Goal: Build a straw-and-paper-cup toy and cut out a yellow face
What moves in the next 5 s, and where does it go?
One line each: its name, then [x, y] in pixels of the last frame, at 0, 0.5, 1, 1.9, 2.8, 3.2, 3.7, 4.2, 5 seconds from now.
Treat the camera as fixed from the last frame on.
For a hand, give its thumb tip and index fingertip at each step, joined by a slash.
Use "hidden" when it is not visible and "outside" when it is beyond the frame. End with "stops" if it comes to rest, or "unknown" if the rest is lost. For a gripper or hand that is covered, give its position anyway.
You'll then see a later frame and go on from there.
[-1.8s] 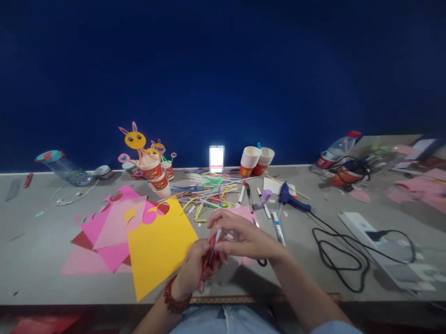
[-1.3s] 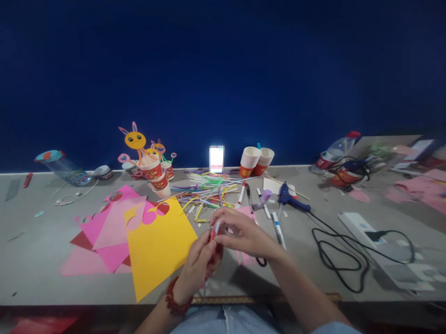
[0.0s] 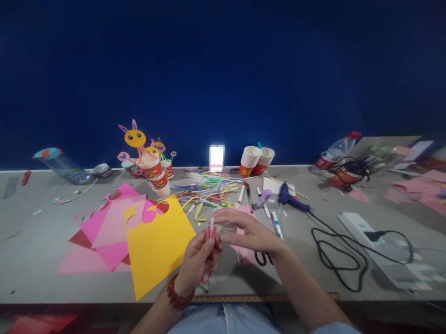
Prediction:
red and pale blue straw bundle: [210, 243] [216, 244] [225, 246] [220, 243] [218, 238] [226, 242] [232, 249] [230, 248] [229, 245]
left hand: [213, 237]/[218, 246] [220, 245]/[225, 255] [222, 247]/[228, 247] [226, 240]/[228, 253] [223, 237]/[226, 249] [230, 244]/[231, 258] [234, 252]/[234, 272] [236, 251]/[233, 273] [234, 244]/[232, 264]
right hand: [221, 239]/[211, 225] [226, 239]/[223, 233] [220, 233]/[227, 235] [231, 234]/[230, 235] [231, 223]/[230, 227] [226, 227]/[232, 238] [225, 236]/[235, 239] [222, 235]/[233, 238] [221, 223]/[227, 232]

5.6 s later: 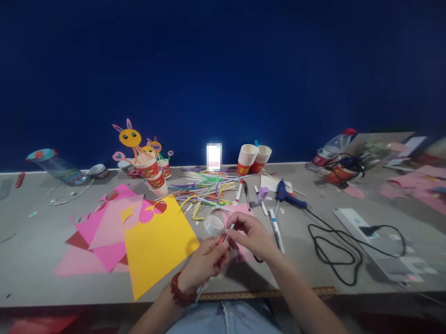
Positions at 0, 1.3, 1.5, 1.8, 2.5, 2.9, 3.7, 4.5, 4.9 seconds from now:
red and pale blue straw bundle: [222, 240] [222, 236] [215, 252] [204, 276] [211, 245] [208, 252] hidden [209, 254] [210, 256]
small clear tape roll: [214, 225] [214, 225] [211, 223] [211, 235] [230, 244] [231, 244] [231, 241] [228, 239] [236, 235]
left hand: [230, 240]/[226, 260] [227, 237]/[230, 253] [229, 237]/[231, 254] [222, 238]/[221, 242] [218, 231]/[218, 250] [215, 230]/[219, 247] unknown
right hand: [224, 231]/[227, 231] [223, 229]/[224, 229] [211, 227]/[217, 227] [209, 242]/[210, 239] [227, 257]/[237, 251] [229, 255]/[234, 249] [233, 252]/[233, 247] [233, 250]/[232, 244] [238, 243]/[238, 239]

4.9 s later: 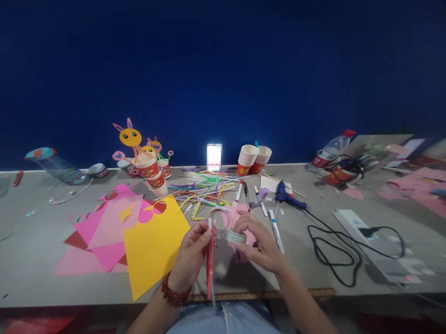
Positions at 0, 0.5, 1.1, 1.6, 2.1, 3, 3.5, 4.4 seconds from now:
red and pale blue straw bundle: [210, 257] [213, 257] [218, 250] [219, 248] [218, 249] [222, 259] stops
small clear tape roll: [236, 237] [225, 227] [224, 220] [223, 218] [223, 218] [229, 224] stops
black-handled scissors: [256, 246] [256, 246] [264, 244] [272, 253] [250, 262] [230, 260] [231, 259] [258, 244]
left hand: [212, 229]/[211, 231] [214, 226]/[219, 222] [213, 223]/[217, 218] [209, 223]/[213, 222] [209, 223]/[213, 219] [213, 232]/[217, 223] [213, 230]/[218, 223] [213, 232]/[218, 233]
right hand: [238, 244]/[239, 240] [241, 230]/[236, 225] [265, 254]/[270, 257] [271, 262]/[274, 262] [260, 287]/[263, 277] [236, 279]/[242, 268] [231, 274]/[243, 270] [259, 266]/[258, 255]

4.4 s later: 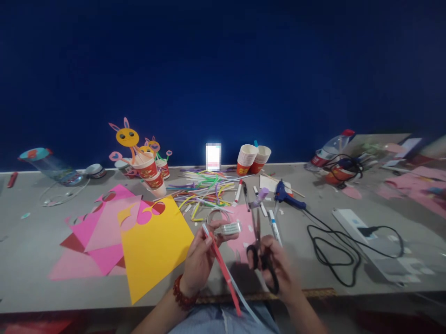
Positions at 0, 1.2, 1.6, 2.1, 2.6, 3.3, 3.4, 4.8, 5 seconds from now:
red and pale blue straw bundle: [221, 262] hidden [224, 268] [231, 276] [233, 276] [234, 275] [234, 275] [232, 270] [232, 268]
black-handled scissors: [259, 246] [254, 216] stops
right hand: [259, 269]/[258, 257] [239, 243]/[236, 232] [237, 239]/[236, 230] [239, 238]/[238, 227] [237, 239]/[233, 237] [237, 234]/[236, 237] [237, 233]/[238, 236] [234, 238]/[235, 225] [234, 240]/[234, 226]

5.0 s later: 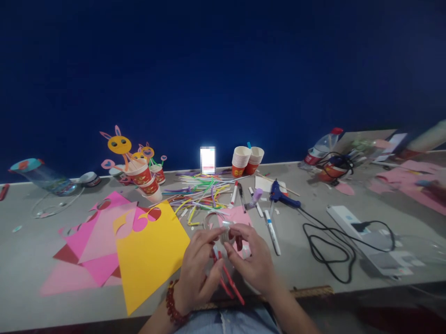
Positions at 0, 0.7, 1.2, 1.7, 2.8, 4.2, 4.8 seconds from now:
red and pale blue straw bundle: [226, 272] [206, 258] [208, 252] [217, 251] [214, 248] [210, 256] [209, 252]
small clear tape roll: [225, 230] [224, 198] stops
left hand: [219, 261]/[226, 239] [198, 231]/[198, 232] [199, 230]/[200, 232] [205, 234]/[209, 229] [204, 231]/[203, 236] [212, 228]/[214, 227] [210, 222]/[211, 219]
right hand: [228, 243]/[228, 229] [229, 200]/[225, 200] [219, 210]/[220, 213] [213, 245]/[217, 244] [211, 248]/[216, 250] [208, 247]/[205, 264] [207, 248]/[207, 264]

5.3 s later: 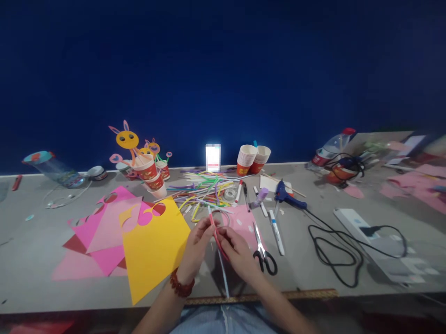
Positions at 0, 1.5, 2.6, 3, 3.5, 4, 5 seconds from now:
red and pale blue straw bundle: [218, 243] [225, 251] [198, 219] [198, 218] [199, 220] [199, 220] [200, 207]
red and white paper cup: [247, 153] [247, 153] [246, 155] [246, 155] [245, 151] [247, 145] [210, 235]
left hand: [215, 225]/[218, 220] [223, 238]/[224, 224] [198, 208]/[198, 203] [197, 208]/[199, 207] [197, 209]/[200, 209] [199, 210]/[201, 211] [218, 234]/[219, 227]

